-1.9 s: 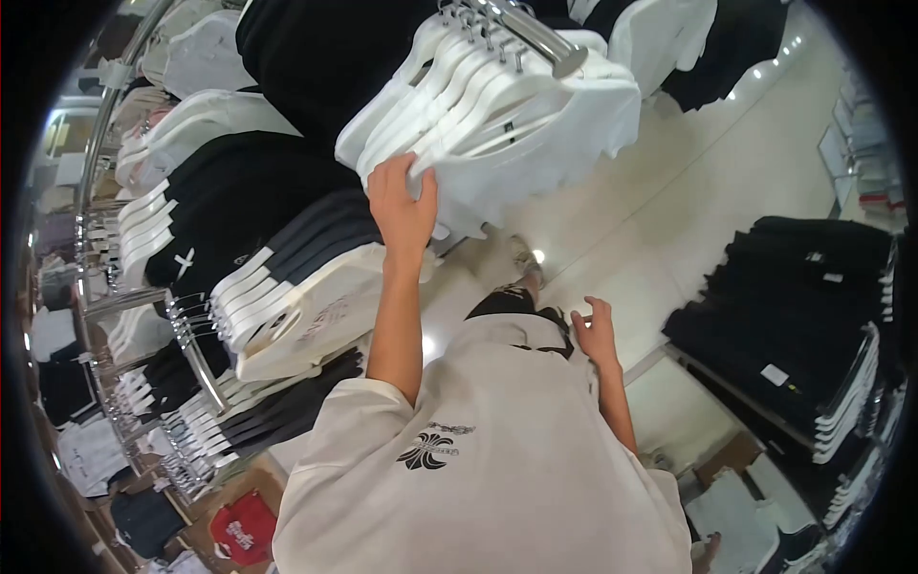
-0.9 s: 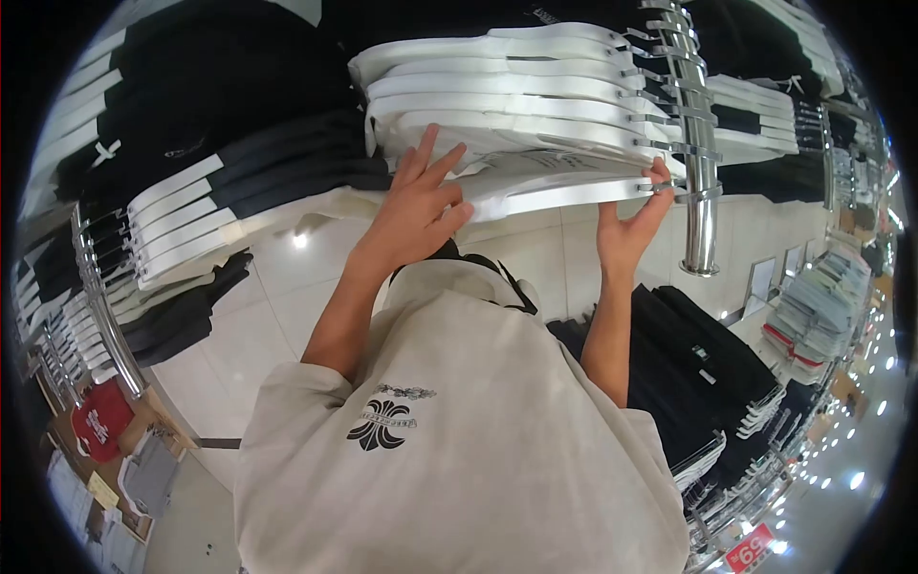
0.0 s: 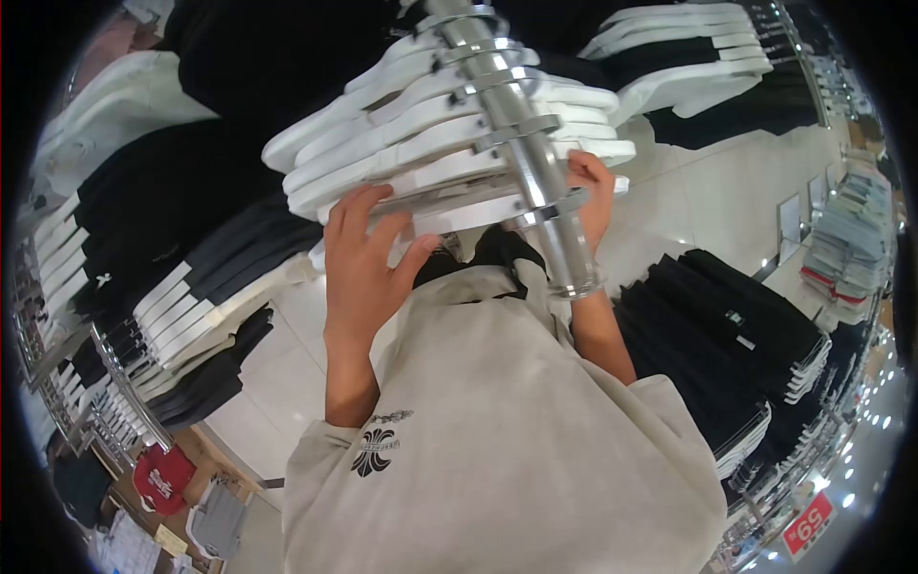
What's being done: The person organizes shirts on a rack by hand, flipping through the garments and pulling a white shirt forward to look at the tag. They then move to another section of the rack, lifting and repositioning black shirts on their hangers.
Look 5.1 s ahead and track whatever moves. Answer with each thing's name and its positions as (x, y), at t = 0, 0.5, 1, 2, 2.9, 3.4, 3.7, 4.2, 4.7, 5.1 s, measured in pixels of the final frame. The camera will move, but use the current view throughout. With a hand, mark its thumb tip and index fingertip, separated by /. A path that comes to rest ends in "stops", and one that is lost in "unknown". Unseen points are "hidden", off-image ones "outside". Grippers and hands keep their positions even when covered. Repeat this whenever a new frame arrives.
white T-shirt on hanger: (473, 218) (540, 183) (540, 183) (540, 183) (548, 181) (545, 182) (543, 185) (540, 186) (546, 184) (539, 186)
left hand: (426, 240)/(407, 213) (526, 223)/(455, 162) (774, 193)/(772, 91) (216, 241)/(240, 100) (437, 169)/(406, 142) (433, 169)/(397, 153) stops
right hand: (544, 196)/(557, 174) (623, 166)/(639, 148) (601, 140)/(612, 123) (600, 143)/(606, 125) (603, 146)/(609, 130) (609, 163)/(623, 154) (618, 160)/(628, 151) (618, 163)/(614, 161) stops

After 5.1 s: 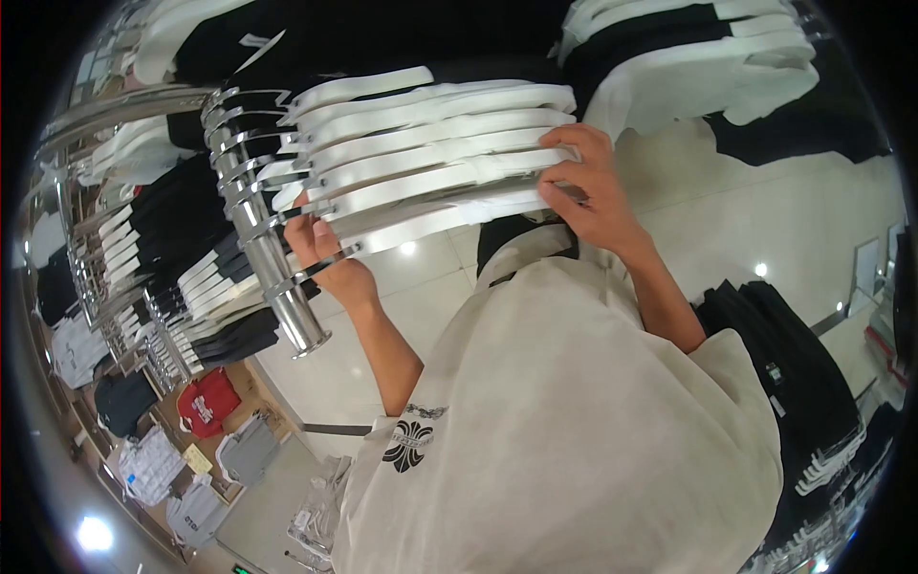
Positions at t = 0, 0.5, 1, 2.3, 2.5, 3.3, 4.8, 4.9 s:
white T-shirt on hanger: (438, 220) (446, 218) (449, 218) (425, 236) (435, 238) (465, 274) (479, 277) (481, 275)
cream printed T-shirt on hanger: (430, 155) (430, 155) (430, 155) (430, 155) (430, 155) (430, 155) (411, 118) (414, 116)
white T-shirt on hanger: (423, 135) (423, 135) (423, 135) (423, 135) (423, 135) (423, 135) (402, 105) (405, 103)
white printed T-shirt on hanger: (416, 113) (416, 113) (416, 113) (416, 113) (416, 113) (416, 113) (392, 88) (394, 85)
left hand: (316, 221)/(303, 202) (318, 230)/(301, 206) (362, 249)/(348, 228) (352, 226)/(346, 197) (370, 245)/(362, 228) (370, 268)/(307, 216) (380, 264)/(319, 209) (380, 264)/(318, 208)
right hand: (548, 189)/(550, 188) (559, 162)/(560, 147) (539, 149)/(543, 136) (534, 217)/(552, 186) (528, 245)/(550, 220) (527, 202)/(522, 178) (514, 111)/(504, 89) (515, 114)/(508, 91)

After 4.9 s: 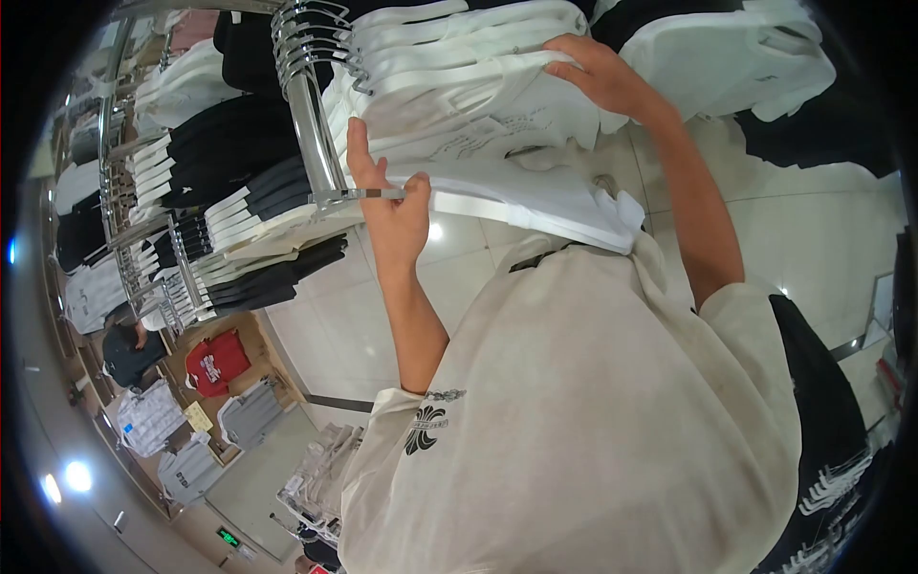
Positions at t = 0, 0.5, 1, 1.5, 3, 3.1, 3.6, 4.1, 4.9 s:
cream printed T-shirt on hanger: (473, 108) (496, 163) (504, 188) (507, 178) (502, 181) (502, 178) (499, 172) (504, 174) (497, 194)
cream printed T-shirt on hanger: (459, 55) (492, 105) (475, 104) (458, 83) (498, 147) (498, 144) (496, 137) (501, 137) (498, 168)
white T-shirt on hanger: (453, 37) (478, 75) (478, 75) (446, 27) (481, 81) (481, 81) (463, 80) (448, 62) (490, 136)
white printed T-shirt on hanger: (445, 24) (472, 58) (472, 58) (439, 16) (470, 45) (470, 45) (470, 45) (437, 15) (477, 83)
white T-shirt on hanger: (466, 44) (466, 44) (466, 44) (466, 44) (466, 44) (466, 44) (466, 44) (434, 3) (470, 34)
left hand: (413, 177)/(362, 119) (446, 155)/(357, 107) (424, 159)/(391, 117) (420, 162)/(346, 109) (425, 146)/(388, 130) (427, 148)/(389, 133) (424, 147)/(405, 124) (430, 146)/(408, 126) (420, 156)/(382, 113)
right hand: (551, 67)/(545, 49) (567, 189)/(569, 167) (543, 115)/(544, 92) (530, 52)/(528, 31) (568, 186)/(563, 165) (571, 164)/(564, 139) (518, 99)/(504, 75) (513, 33)/(491, 15) (544, 173)/(542, 147)

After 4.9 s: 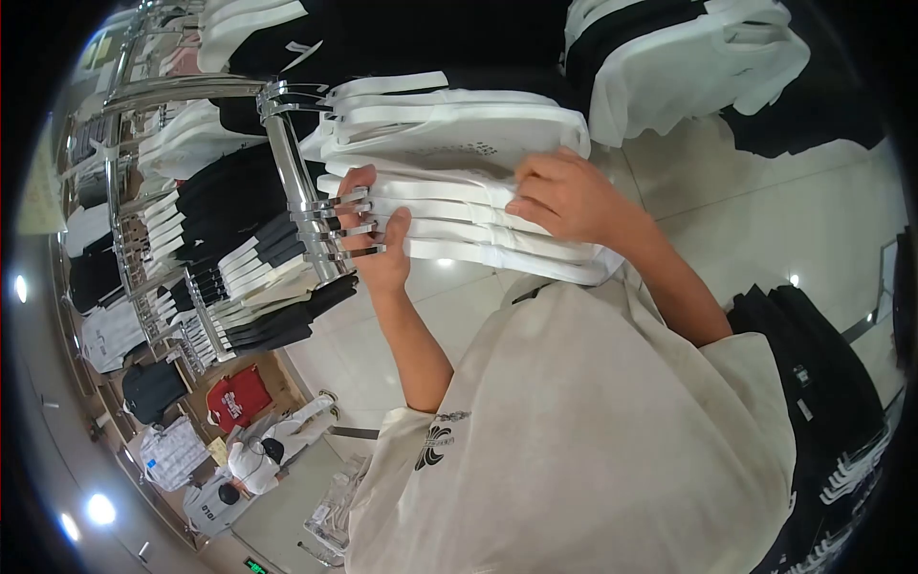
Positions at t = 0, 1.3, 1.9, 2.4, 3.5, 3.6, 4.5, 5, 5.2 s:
white T-shirt on hanger: (488, 257) (488, 251) (494, 260) (491, 256) (487, 248) (489, 248) (492, 242) (497, 217) (484, 198)
cream printed T-shirt on hanger: (485, 235) (487, 231) (494, 239) (490, 235) (484, 229) (486, 228) (487, 225) (493, 199) (481, 177)
cream printed T-shirt on hanger: (480, 215) (478, 211) (488, 217) (486, 214) (481, 208) (482, 208) (477, 195) (484, 167) (471, 148)
white T-shirt on hanger: (466, 191) (463, 190) (476, 199) (477, 194) (474, 188) (475, 188) (469, 171) (478, 143) (466, 129)
white printed T-shirt on hanger: (452, 136) (449, 156) (467, 175) (471, 174) (466, 167) (468, 167) (457, 153) (468, 130) (457, 118)
white T-shirt on hanger: (445, 100) (445, 100) (445, 100) (414, 127) (430, 115) (432, 116) (440, 114) (467, 103) (460, 94)
left hand: (408, 212)/(368, 175) (415, 217)/(361, 179) (419, 219)/(369, 173) (417, 218)/(369, 174) (415, 220)/(361, 174) (416, 219)/(360, 173) (409, 232)/(346, 187) (411, 208)/(352, 173) (395, 190)/(338, 161)
right hand: (524, 214)/(520, 189) (509, 170)/(497, 144) (534, 198)/(520, 178) (480, 115)/(473, 91) (460, 72)/(442, 56) (464, 79)/(456, 65) (494, 123)/(483, 100) (463, 72)/(455, 56) (485, 73)/(481, 56)

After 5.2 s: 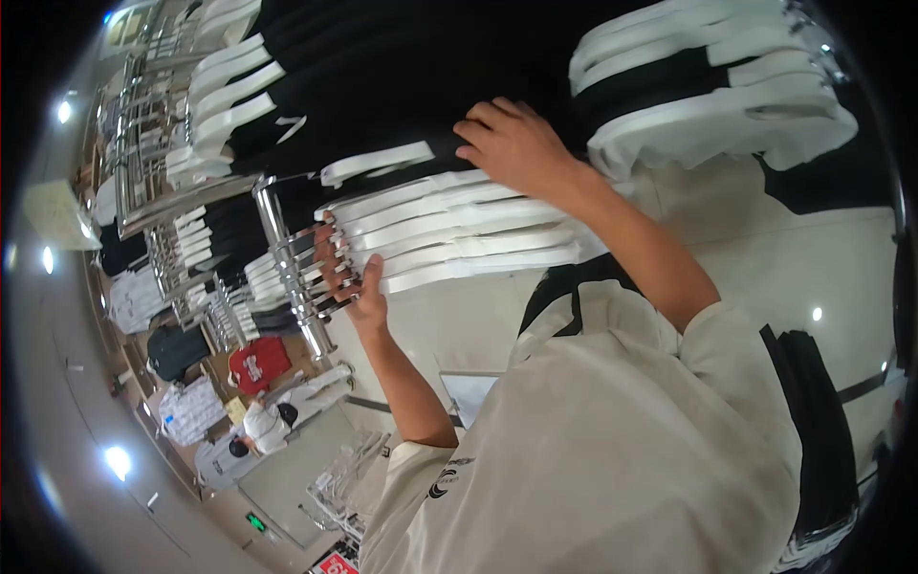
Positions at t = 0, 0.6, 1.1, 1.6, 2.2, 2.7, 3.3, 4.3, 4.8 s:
white T-shirt on hanger: (459, 268) (464, 228) (464, 280) (473, 260) (463, 240) (447, 245) stops
cream printed T-shirt on hanger: (456, 250) (450, 210) (438, 259) (442, 235) (450, 226) stops
cream printed T-shirt on hanger: (448, 224) (443, 184) (430, 228) (436, 209) (445, 204) stops
white T-shirt on hanger: (442, 208) (438, 167) (421, 210) (426, 191) (442, 188) stops
white printed T-shirt on hanger: (436, 194) (433, 154) (410, 193) (418, 177) (437, 173) stops
white T-shirt on hanger: (430, 184) (428, 144) (387, 185) (406, 168) (436, 159) stops
white T-shirt with dark graphic: (717, 126) (717, 126) (717, 126) (717, 126) (740, 125) (789, 136) (790, 204) (771, 207) (769, 185)
left hand: (380, 258)/(332, 231) (370, 211)/(336, 194) (371, 246)/(325, 212) (364, 233)/(315, 205) (349, 240)/(310, 259) (753, 225)/(747, 192) (764, 302)/(754, 282) (745, 256)/(732, 215) (742, 238)/(710, 194)
right hand: (463, 150)/(461, 128) (633, 259)/(631, 255) (428, 109)/(416, 61) (427, 71)/(417, 10) (733, 151)/(728, 119) (778, 210)/(773, 190) (846, 171)/(845, 148) (819, 139)/(833, 165) (827, 141)/(840, 159)

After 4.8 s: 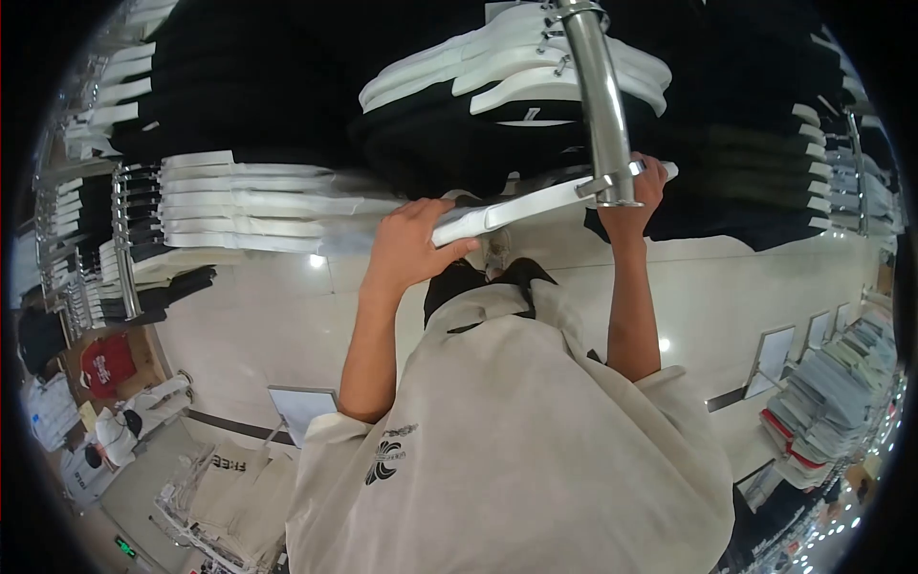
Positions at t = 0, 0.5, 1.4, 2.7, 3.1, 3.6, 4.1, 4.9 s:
white T-shirt with dark graphic: (538, 204) (535, 192) (515, 195) (491, 258) (490, 258) (487, 258) (489, 256) (503, 182)
black printed T-shirt on hanger: (473, 143) (473, 143) (465, 133) (493, 233) (483, 231) (480, 231) (479, 232) (506, 166)
black T-shirt on white hanger: (435, 96) (435, 96) (435, 96) (435, 96) (465, 117) (489, 109) (487, 114) (469, 110)
left hand: (475, 244)/(449, 206) (481, 215)/(458, 164) (441, 154)/(429, 122) (420, 215)/(409, 206) (422, 110)/(409, 84) (435, 62)/(431, 38) (438, 69)/(427, 48) (479, 150)/(441, 73)
right hand: (599, 156)/(613, 170) (603, 154)/(618, 157) (573, 156)/(611, 102) (578, 155)/(598, 153) (582, 166)/(598, 166) (584, 180)/(598, 183) (583, 179)/(597, 181) (582, 138)/(596, 137)

